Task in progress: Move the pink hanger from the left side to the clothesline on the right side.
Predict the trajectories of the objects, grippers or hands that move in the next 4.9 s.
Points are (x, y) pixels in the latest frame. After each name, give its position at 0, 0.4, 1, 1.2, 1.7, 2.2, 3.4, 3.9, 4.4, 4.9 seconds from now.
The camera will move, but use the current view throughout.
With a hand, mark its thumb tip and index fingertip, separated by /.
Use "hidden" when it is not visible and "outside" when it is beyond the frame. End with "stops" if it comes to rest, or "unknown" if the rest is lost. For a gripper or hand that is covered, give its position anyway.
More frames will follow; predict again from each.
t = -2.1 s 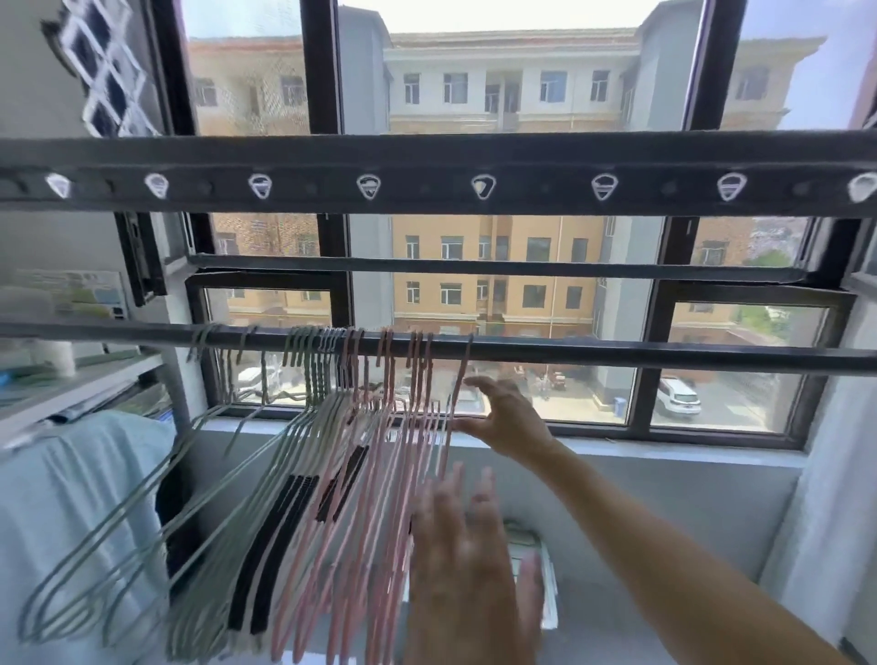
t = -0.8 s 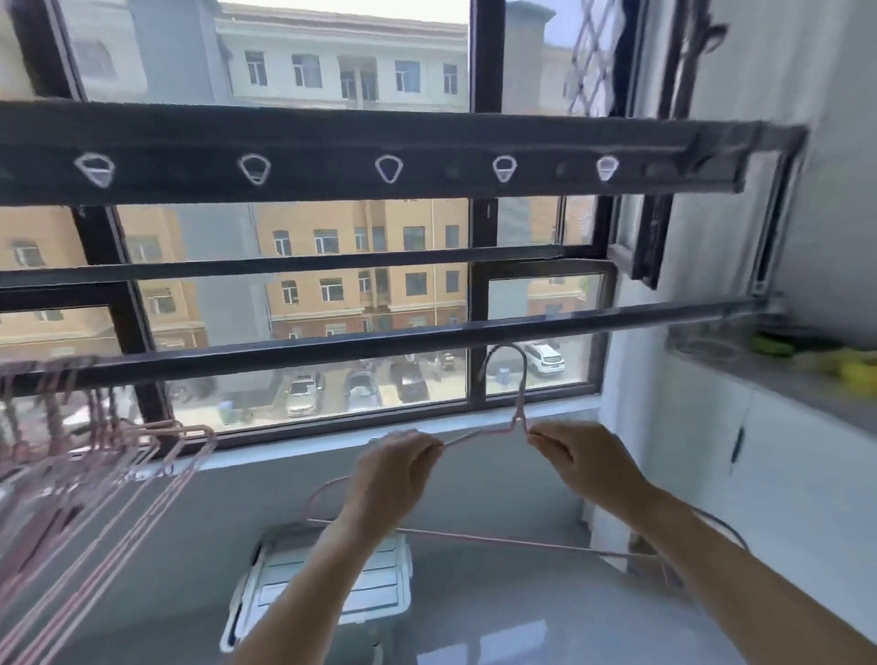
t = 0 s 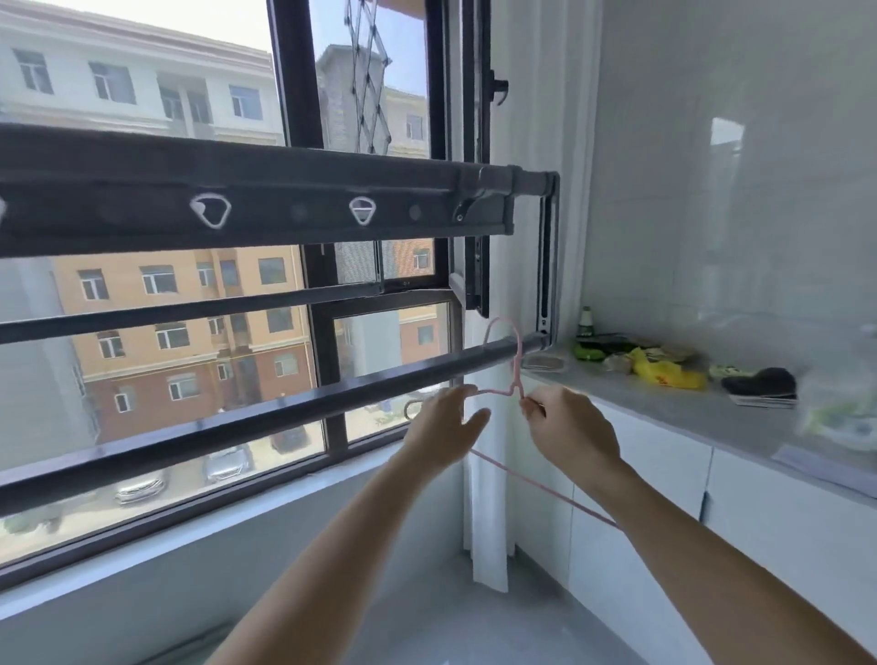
pink wire hanger: (518, 439) (515, 443) (523, 472) stops
pink wire hanger: hidden hidden hidden hidden outside outside (486, 491) (500, 472) (512, 473) (512, 473)
left hand: (485, 405)/(476, 384) (500, 421)/(495, 395) (380, 448)/(381, 426) (169, 536)/(179, 517) outside outside (422, 452)/(421, 408) (408, 452)/(404, 408) (276, 493)/(272, 456) outside
right hand: (527, 395)/(534, 416) (528, 404)/(531, 418) (401, 452)/(398, 430) (234, 552)/(228, 533) outside outside (468, 395)/(474, 425) (487, 394)/(490, 415) (438, 413)/(466, 413) outside/(66, 641)

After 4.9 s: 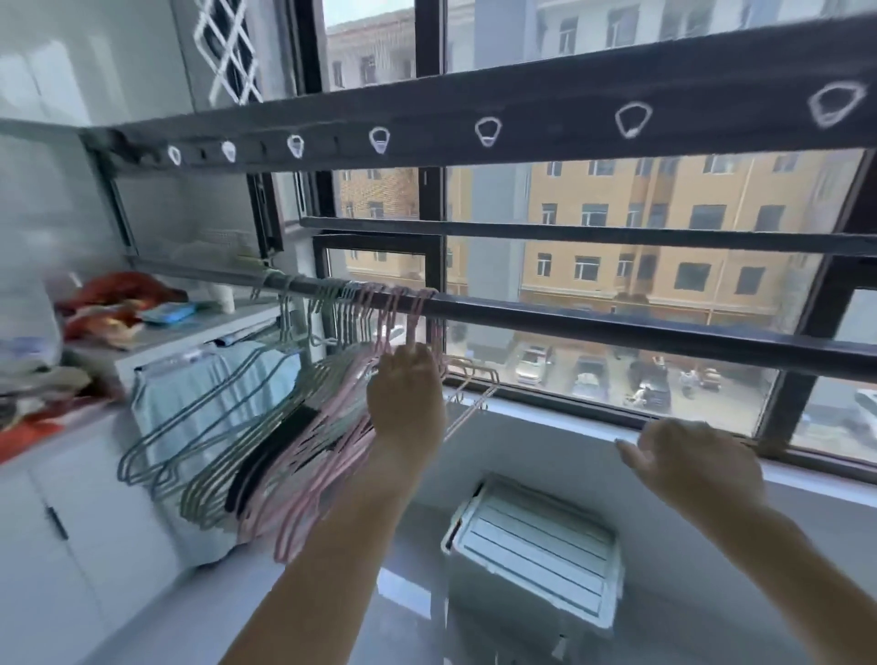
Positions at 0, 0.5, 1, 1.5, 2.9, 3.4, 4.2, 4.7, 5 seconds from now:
pink wire hanger: (397, 425) (425, 386) (590, 465) outside outside stops
pink wire hanger: hidden hidden hidden hidden hidden (389, 419) (582, 469) outside outside
left hand: (423, 379)/(415, 358) (441, 343)/(452, 344) (617, 433)/(623, 438) (835, 511)/(867, 499) (655, 418)/(650, 389) (396, 377)/(398, 363) (603, 428)/(611, 422) (803, 499)/(825, 498) outside
right hand: (614, 433)/(655, 458) (584, 441)/(610, 450) (682, 479)/(716, 443) outside outside (707, 454)/(761, 492) (736, 514)/(776, 503) outside outside

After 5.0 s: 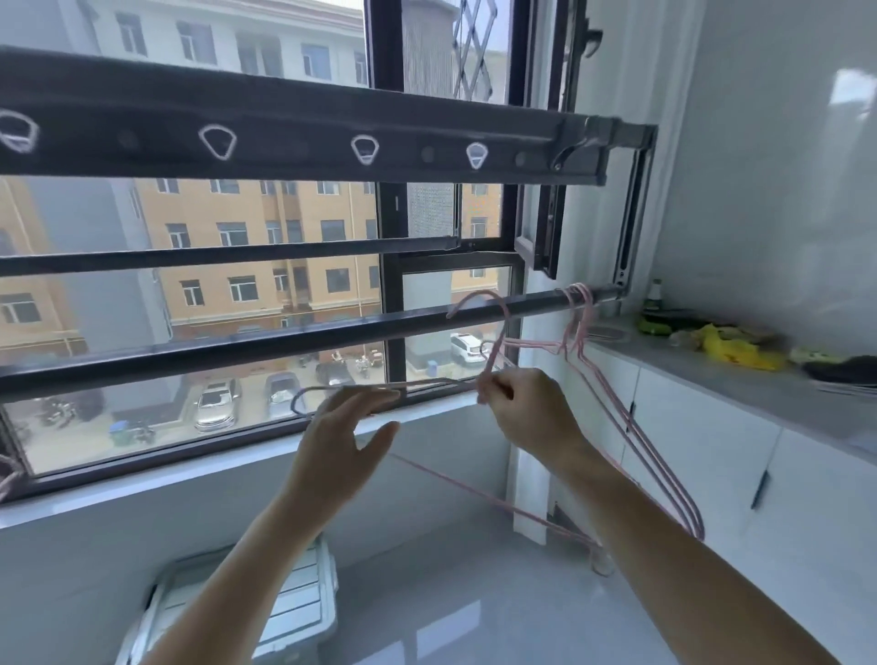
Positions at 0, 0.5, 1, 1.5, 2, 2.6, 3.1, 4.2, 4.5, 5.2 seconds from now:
pink wire hanger: (480, 439) (541, 409) (563, 417) (563, 417) (563, 417) (563, 417) (563, 417) hidden hidden hidden
pink wire hanger: hidden hidden hidden outside outside (123, 539) (262, 510) (505, 413) (486, 424) (486, 424)
left hand: (394, 423)/(397, 398) (352, 436)/(367, 418) (259, 434)/(266, 419) outside outside (167, 492)/(191, 481) (268, 451)/(286, 442) (279, 437)/(288, 408) (238, 434)/(245, 408) outside
right hand: (477, 374)/(480, 398) (537, 345)/(534, 362) (492, 379)/(542, 341) (268, 457)/(303, 392) (228, 497)/(239, 417) (269, 496)/(290, 426) (335, 427)/(343, 435) (533, 352)/(538, 368) (498, 363)/(534, 352) (206, 456)/(236, 418)

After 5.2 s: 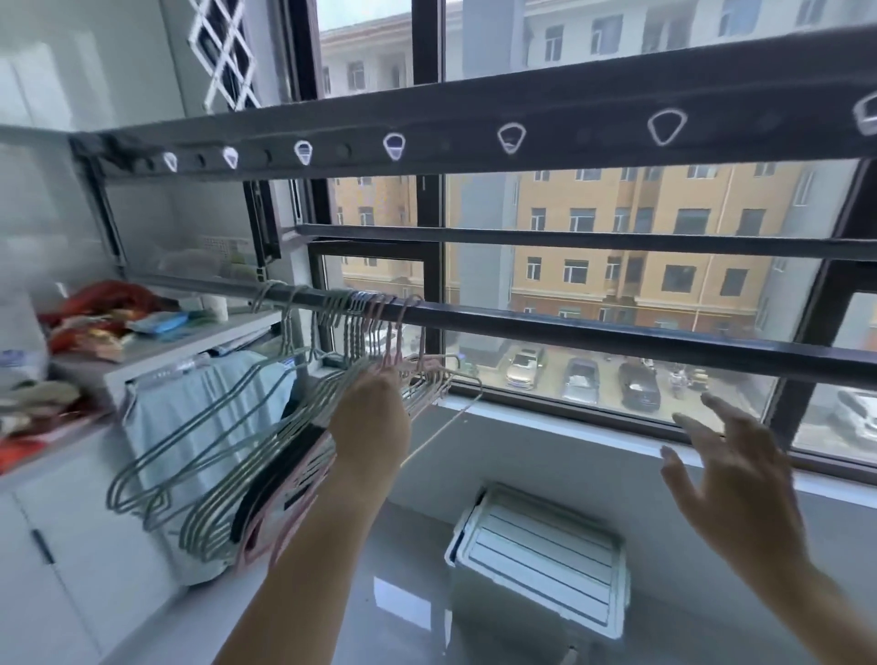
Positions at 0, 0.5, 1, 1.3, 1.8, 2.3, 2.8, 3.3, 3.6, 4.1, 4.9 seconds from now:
pink wire hanger: (384, 432) (478, 428) (723, 557) (829, 596) outside outside hidden hidden hidden hidden outside
pink wire hanger: hidden hidden hidden hidden hidden hidden hidden (366, 430) (375, 426) (397, 411) (599, 513)
left hand: (388, 386)/(391, 375) (507, 390)/(517, 394) (703, 474)/(709, 475) (770, 485)/(773, 485) (802, 487)/(788, 471) (721, 468)/(716, 453) (497, 393)/(487, 383) (372, 407)/(372, 388) (376, 398)/(381, 376) (401, 372)/(402, 362) (574, 483)/(575, 486)
right hand: (671, 448)/(689, 419) (694, 493)/(709, 470) (756, 525)/(767, 492) (853, 516)/(849, 533) outside outside outside (717, 495)/(760, 467) (715, 516)/(749, 473) (716, 529)/(750, 484) (701, 522)/(731, 475)

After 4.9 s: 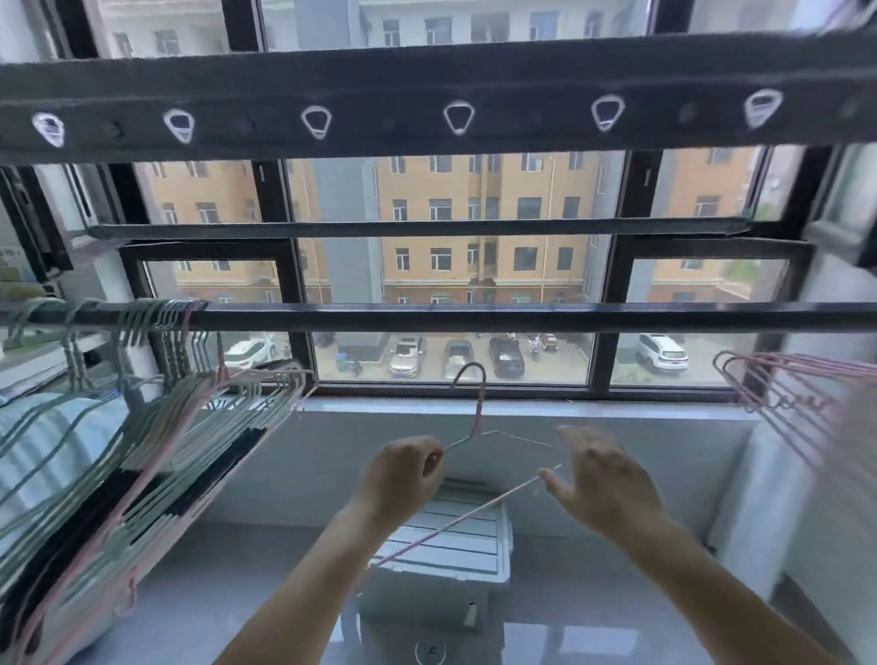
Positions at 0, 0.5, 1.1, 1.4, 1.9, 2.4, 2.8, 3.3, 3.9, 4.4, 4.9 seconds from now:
pink wire hanger: (459, 480) (555, 483) (659, 476) (768, 511) (848, 455) (818, 455) (844, 478) stops
pink wire hanger: (171, 473) (171, 473) hidden hidden hidden hidden hidden (189, 456) (234, 409) (347, 439) (472, 471)
left hand: (438, 457)/(440, 460) (508, 459)/(513, 458) (605, 400)/(610, 401) (703, 426)/(708, 425) (777, 363)/(775, 363) (757, 392)/(753, 366) (627, 387)/(625, 357) (229, 392)/(223, 379) (230, 368)/(241, 364) (356, 401)/(360, 404) (446, 435)/(445, 435)
right hand: (539, 464)/(558, 419) (597, 441)/(592, 432) (711, 439)/(713, 461) (849, 489)/(848, 512) outside (859, 419)/(857, 414) (687, 403)/(702, 367) (407, 436)/(410, 396) (400, 433)/(402, 394) (454, 442)/(460, 403) (513, 441)/(515, 436)

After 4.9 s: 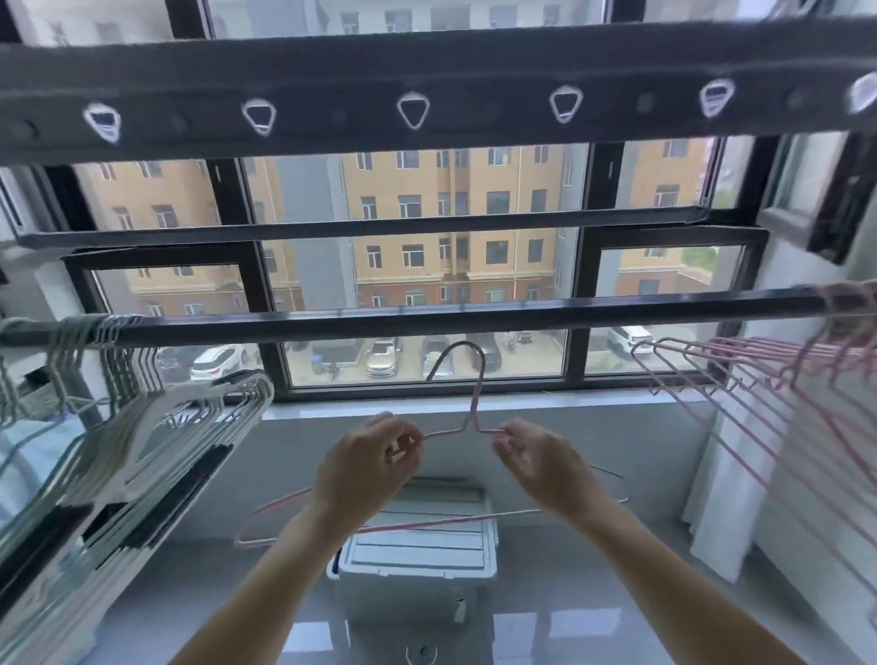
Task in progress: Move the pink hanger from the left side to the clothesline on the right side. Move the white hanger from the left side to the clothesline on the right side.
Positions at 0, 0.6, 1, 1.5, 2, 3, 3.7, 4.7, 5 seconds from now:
pink wire hanger: (452, 477) (637, 460) (757, 439) (761, 443) (802, 467) stops
white hanger with black grips: (144, 480) (144, 480) (144, 480) (144, 480) (144, 480) (139, 484) (260, 441) (591, 473) (696, 441)
left hand: (423, 442)/(423, 441) (573, 381)/(574, 376) (701, 345)/(704, 343) (730, 371)/(724, 351) (654, 373)/(651, 348) (132, 457)/(120, 420) (244, 398)/(255, 392) (554, 407)/(560, 396) (656, 365)/(665, 347)
right hand: (492, 442)/(494, 437) (666, 412)/(656, 429) (781, 382)/(782, 415) (783, 390)/(770, 427) (710, 377)/(736, 347) (360, 445)/(365, 404) (400, 442)/(406, 404) (621, 430)/(618, 439) (732, 392)/(731, 407)

